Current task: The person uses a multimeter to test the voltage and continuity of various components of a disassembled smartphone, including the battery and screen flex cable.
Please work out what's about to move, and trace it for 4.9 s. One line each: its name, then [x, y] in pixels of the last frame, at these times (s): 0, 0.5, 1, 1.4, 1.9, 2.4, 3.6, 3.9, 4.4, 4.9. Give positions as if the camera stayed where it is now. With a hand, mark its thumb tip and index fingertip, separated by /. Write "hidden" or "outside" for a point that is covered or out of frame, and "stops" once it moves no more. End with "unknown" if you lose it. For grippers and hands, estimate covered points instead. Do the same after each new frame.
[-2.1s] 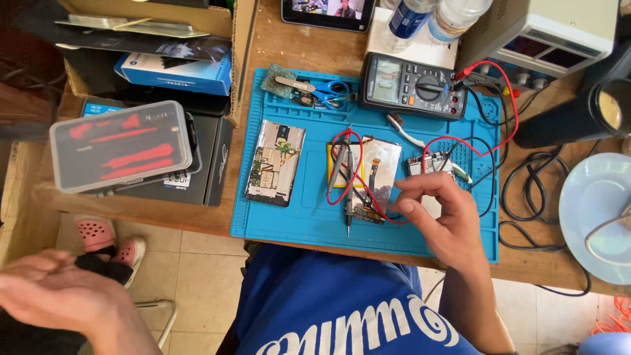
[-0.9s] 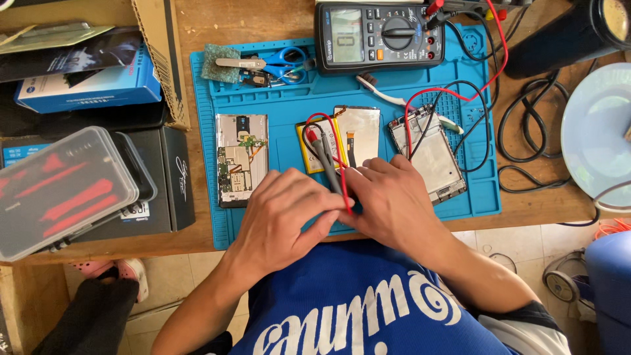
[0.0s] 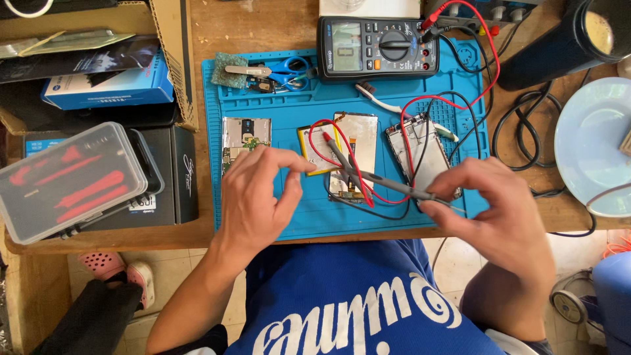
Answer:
red-tipped multimeter probe: [342, 161] [377, 204] [405, 219] [362, 197] [268, 174] [321, 183] [378, 181] [406, 178] [473, 208] [449, 192]
black-tipped multimeter probe: [404, 189] [473, 203] [492, 220] [542, 241] [519, 224] [495, 203] [365, 188] [345, 192] [321, 172] [314, 164]
left hand: [294, 175]/[304, 171] [352, 198]/[368, 190] [378, 219]/[393, 200] [347, 183]/[351, 184] [259, 159]/[254, 155] [299, 166]/[305, 164] [358, 190]/[379, 169] [350, 192]/[334, 190] [311, 160]/[284, 173] [310, 155]/[287, 174]
right hand: [425, 211]/[438, 205] [525, 204]/[499, 188] [557, 199]/[512, 202] [612, 210]/[558, 218] [585, 208]/[534, 204] [536, 175]/[499, 166] [377, 206]/[368, 172] [415, 180]/[392, 162] [489, 220]/[439, 222] [453, 201]/[413, 204]

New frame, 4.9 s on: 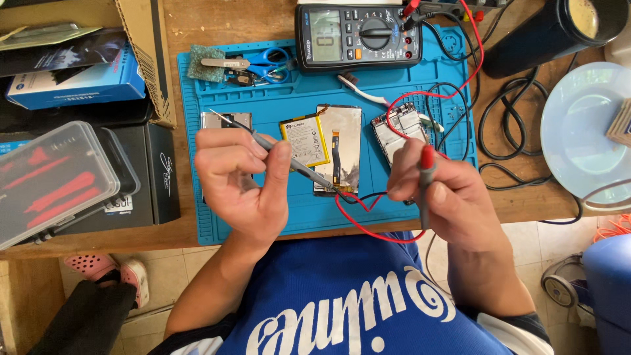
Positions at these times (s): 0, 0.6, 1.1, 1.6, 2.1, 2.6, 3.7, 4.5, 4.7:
red-tipped multimeter probe: [425, 184] [353, 192] [359, 184] [290, 160] [302, 168] [315, 190] [379, 201] [410, 183] [409, 183]
black-tipped multimeter probe: [288, 159] [330, 132] [370, 108] [557, 114] [455, 160] [400, 184] [410, 178] [431, 159] [430, 157]
left hand: [282, 149]/[258, 170] [329, 193]/[331, 165] [350, 201]/[353, 167] [289, 176]/[299, 140] [297, 179]/[298, 183] [308, 191]/[329, 206] [383, 215]/[368, 211] [317, 172]/[311, 122] [300, 177]/[317, 115]
right hand: [430, 194]/[392, 197] [336, 212]/[330, 199] [365, 191]/[366, 178] [459, 196]/[496, 175] [489, 218]/[514, 207] [408, 210]/[413, 197] [365, 223]/[369, 206] [396, 187]/[415, 182] [396, 186]/[414, 181]

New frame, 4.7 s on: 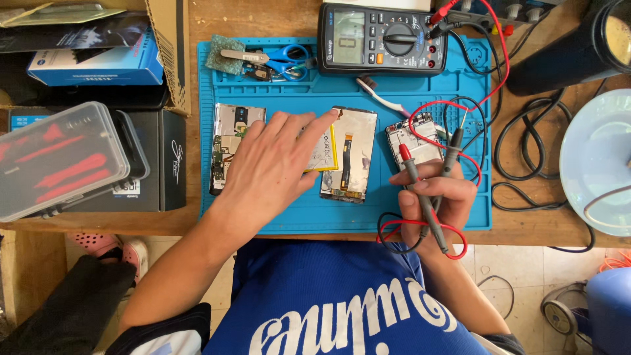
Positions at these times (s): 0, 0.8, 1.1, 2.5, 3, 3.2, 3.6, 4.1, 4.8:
red-tipped multimeter probe: [422, 195] [427, 193] [438, 191] [435, 189] [418, 199] [396, 198] [394, 200] [369, 202] [358, 198]
black-tipped multimeter probe: [447, 171] [437, 173] [468, 173] [472, 168] [442, 177] [413, 181] [411, 183] [388, 183] [375, 180]
yellow-edged phone battery: [317, 146] [315, 139] [342, 153] [392, 171] [372, 184] [351, 184] [349, 187] [335, 185] [326, 187]
silver phone screen panel with flex cable: [349, 154] [349, 154] [349, 154] [340, 155] [342, 182] [308, 177] stops
left hand: [310, 177]/[334, 115] [306, 153]/[311, 140] [334, 152]/[332, 167] [313, 178]/[360, 132] [319, 187]/[342, 140] [303, 164]/[340, 137] [288, 169]/[343, 142] [244, 145]/[286, 128] [258, 203]/[258, 155]
right hand: [408, 197]/[427, 194] [408, 197]/[412, 193] [392, 197]/[425, 200] [399, 218]/[420, 201] [378, 215]/[405, 209] [363, 214]/[384, 205] [362, 217]/[382, 206] [351, 223]/[351, 212] [340, 222]/[344, 202]

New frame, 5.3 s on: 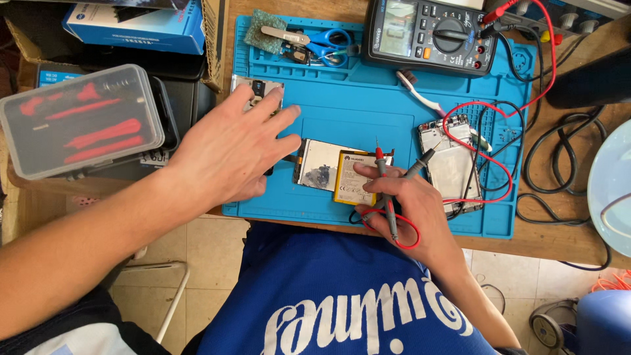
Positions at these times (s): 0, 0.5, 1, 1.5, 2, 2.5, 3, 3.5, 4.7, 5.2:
red-tipped multimeter probe: [386, 193] [387, 192] [386, 193] [371, 193] [315, 193] [302, 198] [296, 197] [309, 196] [422, 221] [346, 205]
black-tipped multimeter probe: [407, 177] [409, 176] [409, 175] [395, 179] [330, 177] [313, 180] [307, 178] [324, 177] [443, 207] [455, 209]
yellow-edged phone battery: [359, 178] [359, 178] [360, 178] [354, 174] [347, 167] [348, 168] [349, 168] [349, 167] [344, 184] [344, 187]
phone back housing with circuit board: [253, 123] [242, 115] [237, 107] [237, 105] [232, 104] [229, 101] [231, 106] [242, 111] stops
left hand: [265, 183]/[282, 144] [258, 173]/[257, 138] [244, 175]/[280, 123] [251, 159]/[250, 164] [237, 144]/[236, 168] [225, 141]/[225, 166] [235, 148]/[232, 170] [252, 161]/[255, 174] [379, 196]/[378, 178] [363, 171]/[366, 181]
right hand: [366, 217]/[370, 196] [365, 214]/[374, 193] [363, 215]/[371, 192] [358, 213]/[354, 195] [317, 208]/[298, 196] [307, 209]/[288, 203] [303, 212]/[283, 202] [301, 215]/[295, 201] [407, 232]/[404, 212] [453, 261]/[423, 199]

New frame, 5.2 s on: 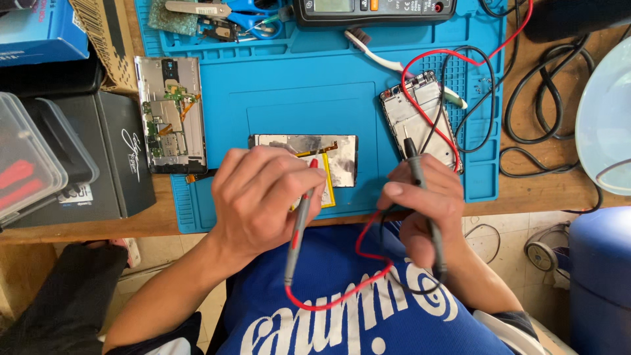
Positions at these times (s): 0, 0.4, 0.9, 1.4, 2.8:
red-tipped multimeter probe: [301, 219] [276, 211] [214, 196] [293, 212] [303, 186]
black-tipped multimeter probe: [425, 202] [504, 190] [619, 223] [419, 193] [391, 172]
left hand: [314, 176]/[320, 185] [293, 169]/[287, 172] [242, 168]/[225, 160] [325, 187]/[332, 179] [327, 160]/[338, 157]
right hand: [428, 265]/[388, 194] [499, 209]/[493, 188] outside/[618, 237] [403, 189]/[399, 177] [370, 166]/[373, 167]

